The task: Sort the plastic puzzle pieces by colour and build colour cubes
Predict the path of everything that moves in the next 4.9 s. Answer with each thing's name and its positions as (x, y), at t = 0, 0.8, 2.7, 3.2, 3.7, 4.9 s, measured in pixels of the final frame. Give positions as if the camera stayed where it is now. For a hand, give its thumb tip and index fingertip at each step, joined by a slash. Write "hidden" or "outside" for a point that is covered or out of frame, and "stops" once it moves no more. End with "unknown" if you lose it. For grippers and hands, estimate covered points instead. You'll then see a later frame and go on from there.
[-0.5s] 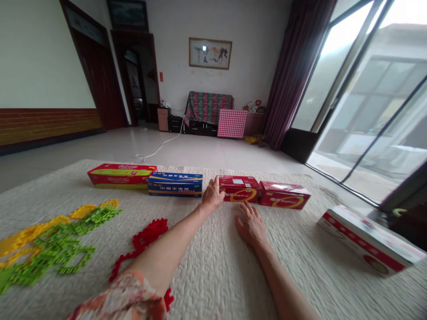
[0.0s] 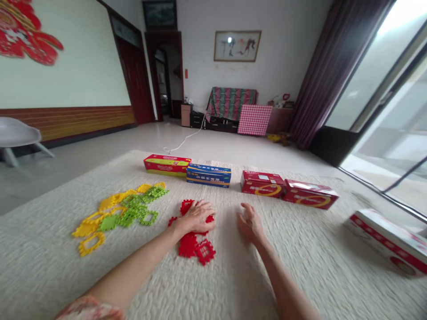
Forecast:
pile of red puzzle pieces: (191, 231) (118, 236) (118, 236) (125, 216) (132, 217) (132, 217)
red square puzzle piece: (205, 252) (209, 249) (144, 227) stops
left hand: (213, 227)/(215, 219) (210, 267)/(213, 246) (176, 239)/(186, 236) (151, 226)/(158, 226) (180, 217)/(186, 219) (175, 207)/(183, 205)
right hand: (240, 213)/(240, 204) (230, 235)/(228, 227) (225, 240)/(221, 233) (224, 239)/(220, 233) (221, 238)/(217, 233) (212, 179)/(211, 177)

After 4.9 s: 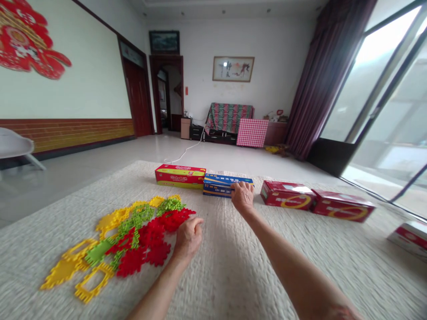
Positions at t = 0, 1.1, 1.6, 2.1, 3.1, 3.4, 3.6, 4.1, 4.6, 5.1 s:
blue cardboard box: (225, 185) (252, 256) (251, 255) (257, 260) (251, 258) (254, 261) (253, 263) (254, 262) (255, 264) (250, 252)
left hand: (196, 225)/(204, 222) (226, 245)/(223, 217) (219, 243)/(221, 214) (219, 227)/(219, 215) (211, 216)/(210, 217) (219, 224)/(215, 224) (225, 238)/(220, 227) (198, 231)/(202, 218) (209, 237)/(212, 223) (204, 235)/(208, 213)
right hand: (233, 190)/(232, 188) (283, 257)/(272, 231) (281, 252)/(268, 234) (284, 230)/(281, 222) (286, 222)/(284, 216) (280, 234)/(284, 240) (282, 247)/(284, 244) (303, 244)/(303, 234) (303, 246)/(301, 245) (284, 242)/(287, 247)

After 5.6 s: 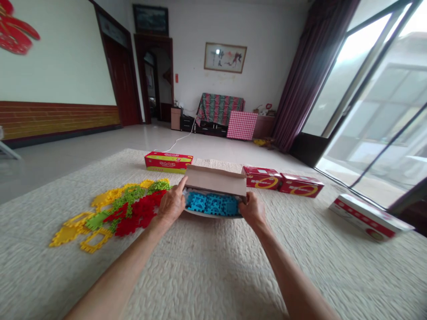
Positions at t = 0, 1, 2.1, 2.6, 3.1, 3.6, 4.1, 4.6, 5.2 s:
blue cardboard box: (214, 194) (182, 168) (184, 163) (217, 188) (246, 228) (248, 228) (249, 228) (250, 230) (249, 232)
pile of blue puzzle pieces: (212, 204) (173, 193) (165, 216) stops
left hand: (181, 194)/(186, 176) (147, 173)/(151, 158) (153, 164)/(156, 150) (181, 187)/(190, 170) (215, 211)/(211, 198) (201, 203)/(202, 191) (214, 209)/(209, 191) (213, 206)/(212, 200) (215, 209)/(218, 206)
right hand: (242, 201)/(243, 198) (210, 179)/(209, 176) (212, 170)/(212, 167) (249, 200)/(246, 198) (281, 229)/(284, 227) (300, 216)/(292, 212) (287, 224)/(285, 208) (293, 221)/(283, 215) (286, 225)/(283, 222)

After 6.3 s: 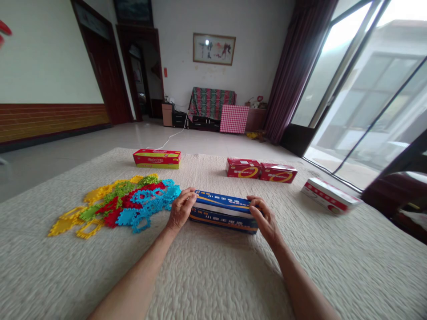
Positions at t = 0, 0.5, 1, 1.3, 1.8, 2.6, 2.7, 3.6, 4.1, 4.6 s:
blue cardboard box: (223, 212) (224, 212) (225, 211) (227, 208) (213, 180) (206, 164) stops
red and yellow-green cardboard box: (157, 159) (157, 159) (157, 159) (157, 159) (157, 159) (157, 159) (157, 158) (166, 167) (199, 186) (208, 190)
left hand: (194, 196)/(198, 197) (195, 198)/(200, 199) (203, 208)/(203, 201) (207, 208)/(210, 198) (197, 178)/(200, 174) (188, 157)/(189, 154) (176, 154)/(178, 153) (160, 166)/(163, 167) (195, 186)/(199, 188) (194, 206)/(195, 197)
right hand: (252, 207)/(251, 209) (252, 209)/(249, 207) (250, 217)/(247, 208) (249, 213)/(246, 203) (229, 187)/(238, 181) (221, 186)/(220, 185) (221, 186)/(219, 185) (224, 185)/(222, 184) (228, 195)/(232, 186) (224, 202)/(231, 193)

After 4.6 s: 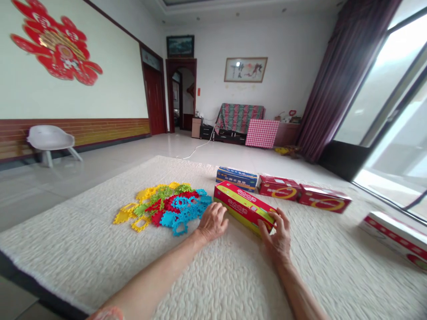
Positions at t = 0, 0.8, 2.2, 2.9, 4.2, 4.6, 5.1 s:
red and yellow-green cardboard box: (245, 207) (243, 206) (239, 211) (238, 209) (234, 212) (235, 211) (236, 216)
pile of blue puzzle pieces: (187, 210) (173, 201) (172, 206) stops
left hand: (229, 220)/(230, 211) (196, 200)/(196, 201) (210, 205)/(220, 192) (210, 203)/(218, 190) (206, 190)/(203, 181) (210, 200)/(207, 191) (207, 208)/(209, 194)
right hand: (262, 222)/(269, 214) (261, 221)/(267, 213) (265, 225)/(257, 205) (265, 215)/(255, 208) (268, 214)/(263, 203) (266, 207)/(263, 198) (264, 213)/(266, 217)

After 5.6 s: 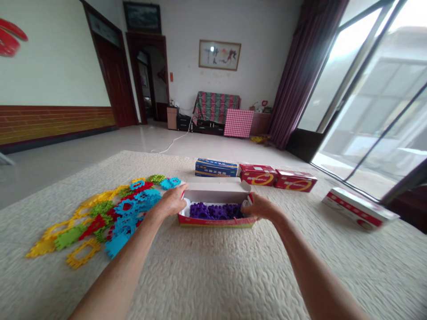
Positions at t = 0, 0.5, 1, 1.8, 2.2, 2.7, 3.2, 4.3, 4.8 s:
red and yellow-green cardboard box: (216, 207) (216, 200) (204, 185) (184, 162) (177, 159) (189, 165) (245, 209) (264, 218) (264, 218)
pile of purple puzzle pieces: (216, 212) (216, 208) (203, 196) (182, 190) (173, 217) stops
purple square puzzle piece: hidden hidden hidden hidden hidden hidden (234, 228) (225, 195) hidden
left hand: (182, 202)/(189, 185) (181, 197)/(188, 180) (170, 187)/(175, 170) (145, 173)/(143, 157) (141, 165)/(139, 149) (153, 171)/(155, 154) (208, 204)/(211, 188) (197, 182)/(199, 180) (212, 191)/(212, 190)
right hand: (244, 209)/(244, 202) (249, 204)/(249, 189) (235, 201)/(232, 183) (219, 182)/(217, 168) (213, 175)/(211, 160) (222, 182)/(220, 164) (285, 215)/(277, 193) (231, 194)/(225, 189) (305, 199)/(305, 193)

